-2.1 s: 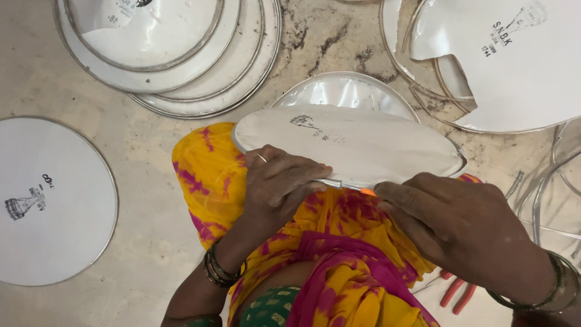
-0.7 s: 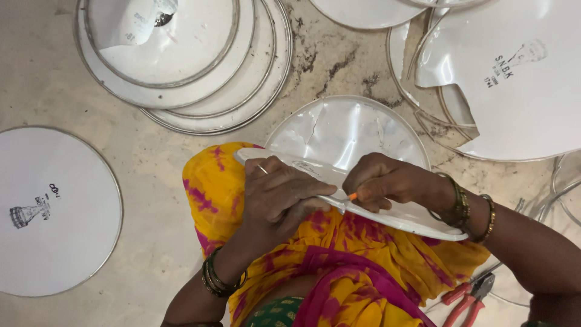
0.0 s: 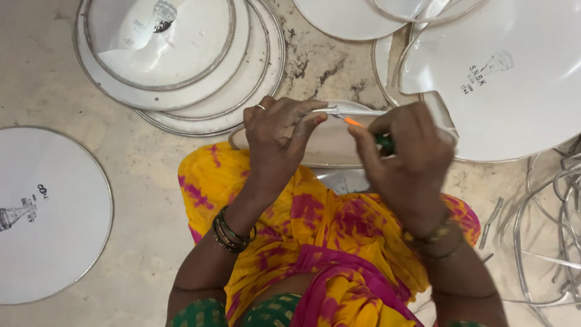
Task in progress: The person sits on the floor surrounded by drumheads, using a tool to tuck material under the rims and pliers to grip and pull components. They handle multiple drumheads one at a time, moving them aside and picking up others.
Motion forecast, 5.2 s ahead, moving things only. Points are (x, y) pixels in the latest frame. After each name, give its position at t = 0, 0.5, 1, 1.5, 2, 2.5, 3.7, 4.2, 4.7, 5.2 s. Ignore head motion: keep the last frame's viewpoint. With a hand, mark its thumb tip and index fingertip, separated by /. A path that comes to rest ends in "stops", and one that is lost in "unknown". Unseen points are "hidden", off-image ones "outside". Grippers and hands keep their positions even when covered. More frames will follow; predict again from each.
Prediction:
white drumhead with metal rim: (340, 141) (337, 134) (342, 160) (342, 165) (341, 171) (338, 149) (332, 122) (344, 146) (348, 187) (351, 176)
green and orange screwdriver: (368, 132) (355, 116) (371, 139) (371, 143) (360, 154) (367, 101) (372, 85) (385, 109) (370, 163) (344, 137)
left hand: (324, 116)/(323, 104) (320, 107)/(318, 95) (330, 134)/(334, 124) (334, 154)/(333, 138) (326, 161)/(328, 150) (308, 122)/(312, 97) (316, 88)/(314, 68) (335, 125)/(326, 108) (331, 171)/(312, 166) (318, 161)/(289, 152)
right hand: (353, 126)/(376, 129) (341, 111)/(363, 117) (359, 139)/(381, 135) (374, 136)/(397, 149) (359, 133)/(361, 166) (382, 111)/(365, 91) (369, 81)/(376, 88) (389, 115)/(393, 105) (374, 146)/(400, 164) (332, 118)/(347, 138)

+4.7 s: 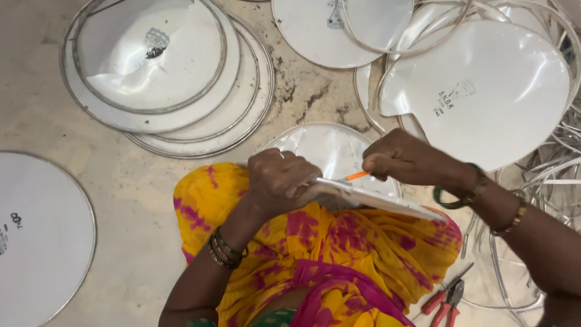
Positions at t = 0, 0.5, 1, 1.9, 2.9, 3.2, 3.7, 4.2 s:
white drumhead with metal rim: (350, 193) (352, 184) (346, 164) (333, 155) (339, 175) (338, 189) (337, 194) (336, 157)
green and orange screwdriver: (365, 174) (339, 152) (355, 129) (371, 128) (376, 155) (365, 170) (330, 178) (377, 125)
left hand: (334, 180)/(316, 176) (322, 172)/(295, 164) (322, 138)/(296, 142) (339, 126)/(305, 130) (346, 163)/(309, 154) (338, 185)/(298, 174) (322, 191)/(293, 175) (326, 134)/(307, 130)
right hand: (369, 158)/(390, 174) (329, 135)/(341, 153) (363, 139)/(358, 121) (371, 127)/(382, 116) (382, 154)/(378, 145) (372, 183)/(364, 171) (336, 174)/(328, 187) (385, 139)/(376, 119)

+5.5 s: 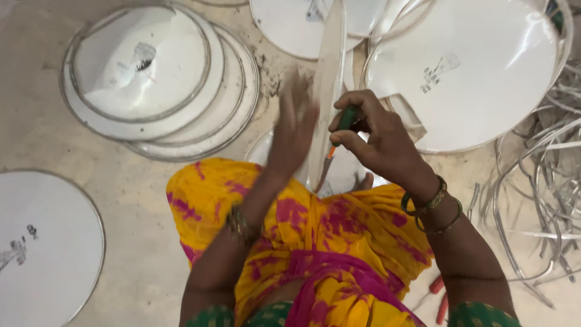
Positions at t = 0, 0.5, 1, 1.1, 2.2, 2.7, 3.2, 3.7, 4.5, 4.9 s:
white drumhead with metal rim: (327, 91) (327, 108) (305, 112) (305, 112) (325, 97) (325, 94) (319, 89) (309, 82) (315, 75) (312, 87)
green and orange screwdriver: (339, 134) (350, 150) (345, 136) (379, 114) (445, 192) stops
red-handled pliers: (461, 277) (461, 277) (461, 277) (461, 277) (461, 277) (461, 277) (458, 287) (454, 278) (425, 184) (355, 198)
left hand: (315, 102)/(293, 68) (364, 58)/(363, 56) (315, 53)/(316, 60) (306, 53)/(307, 58) (325, 50)/(320, 21) (315, 57)/(319, 31) (309, 51)/(320, 36) (301, 28)/(297, 30) (311, 27)/(305, 13) (304, 29)/(295, 38)
right hand: (335, 135)/(336, 110) (366, 131)/(361, 122) (380, 141)/(384, 136) (423, 121)/(425, 113) (416, 202)/(433, 193) (488, 247)/(486, 241) (430, 301)/(443, 296) (434, 282)/(434, 295) (403, 207)/(388, 194) (357, 233)/(348, 233)

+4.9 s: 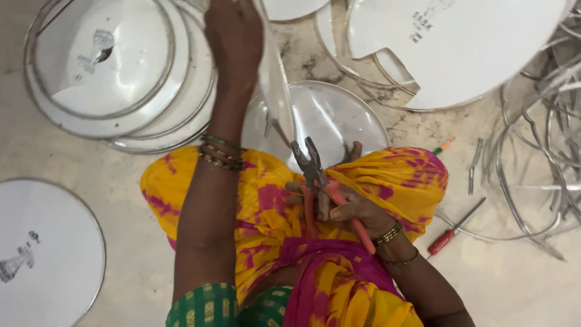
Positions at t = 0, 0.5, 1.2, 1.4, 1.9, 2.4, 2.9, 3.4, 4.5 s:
white drumhead with metal rim: (271, 59) (269, 67) (273, 67) (273, 75) (273, 74) (284, 69) (262, 46) (247, 53) (257, 35)
red-handled pliers: (320, 184) (293, 171) (294, 177) (296, 187) (303, 187) (312, 176) (305, 202) (278, 189) (289, 160)
left hand: outside/(238, 3) (247, 2)/(241, 3) (254, 6)/outside (255, 4)/outside (270, 27)/(252, 12) (270, 23)/(273, 26) outside outside/(196, 5) (246, 16)/outside
right hand: (336, 216)/(329, 216) (322, 193)/(318, 200) (313, 196)/(289, 182) (308, 202)/(273, 174) (302, 191)/(283, 179) (310, 184)/(293, 172) (301, 213)/(286, 196) (284, 218)/(257, 177) (289, 154)/(276, 159)

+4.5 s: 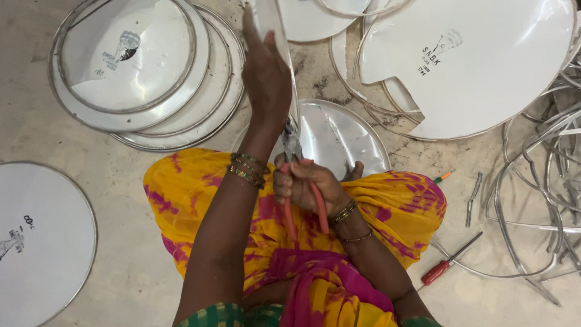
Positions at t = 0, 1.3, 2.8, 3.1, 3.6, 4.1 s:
white drumhead with metal rim: (280, 55) (255, 31) outside outside outside outside
red-handled pliers: (296, 168) (289, 159) (313, 114) (307, 108) (295, 108) (293, 111)
metal rim strip: hidden (297, 150) (333, 83) (353, 91) (323, 96) (313, 100)
left hand: (272, 37)/(246, 12) (256, 23)/(238, 1) outside outside outside outside
right hand: (296, 165)/(283, 168) (282, 173)/(270, 160) (316, 128)/(301, 117) (306, 118)/(290, 105) (299, 99)/(280, 106) (291, 105)/(283, 109)

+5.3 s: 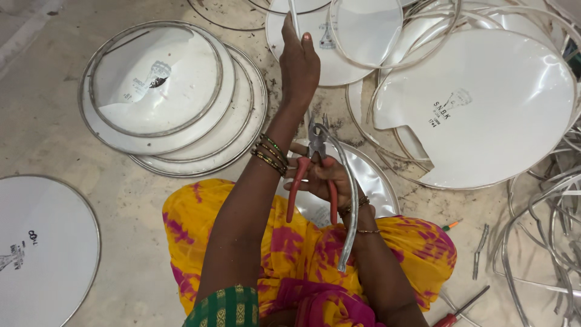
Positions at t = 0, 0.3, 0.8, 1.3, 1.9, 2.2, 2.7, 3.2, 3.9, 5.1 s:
white drumhead with metal rim: (298, 45) (305, 47) (311, 38) (310, 40) (315, 31) (316, 32) (293, 21) (308, 45) (311, 122) (310, 199)
red-handled pliers: (315, 163) (316, 160) (319, 157) (329, 141) (354, 160) (346, 147) (328, 140) (367, 154) (489, 162) (434, 202)
metal rim strip: (351, 186) (357, 183) (350, 173) (378, 168) (398, 167) (393, 158) (363, 155) (426, 154) (546, 91) (536, 147)
left hand: (306, 34)/(287, 11) (316, 43)/(297, 14) (319, 29)/(304, 5) (331, 14)/outside outside (339, 21)/outside (306, 30)/outside (332, 83)/(321, 55) (382, 122)/(367, 99) (346, 186)/(329, 163)
right hand: (317, 168)/(292, 148) (323, 160)/(310, 154) (323, 146)/(312, 154) (326, 146)/(318, 144) (360, 164)/(340, 151) (352, 151)/(329, 133) (334, 140)/(310, 131) (380, 153)/(350, 141) (469, 159)/(482, 152) (422, 215)/(415, 192)

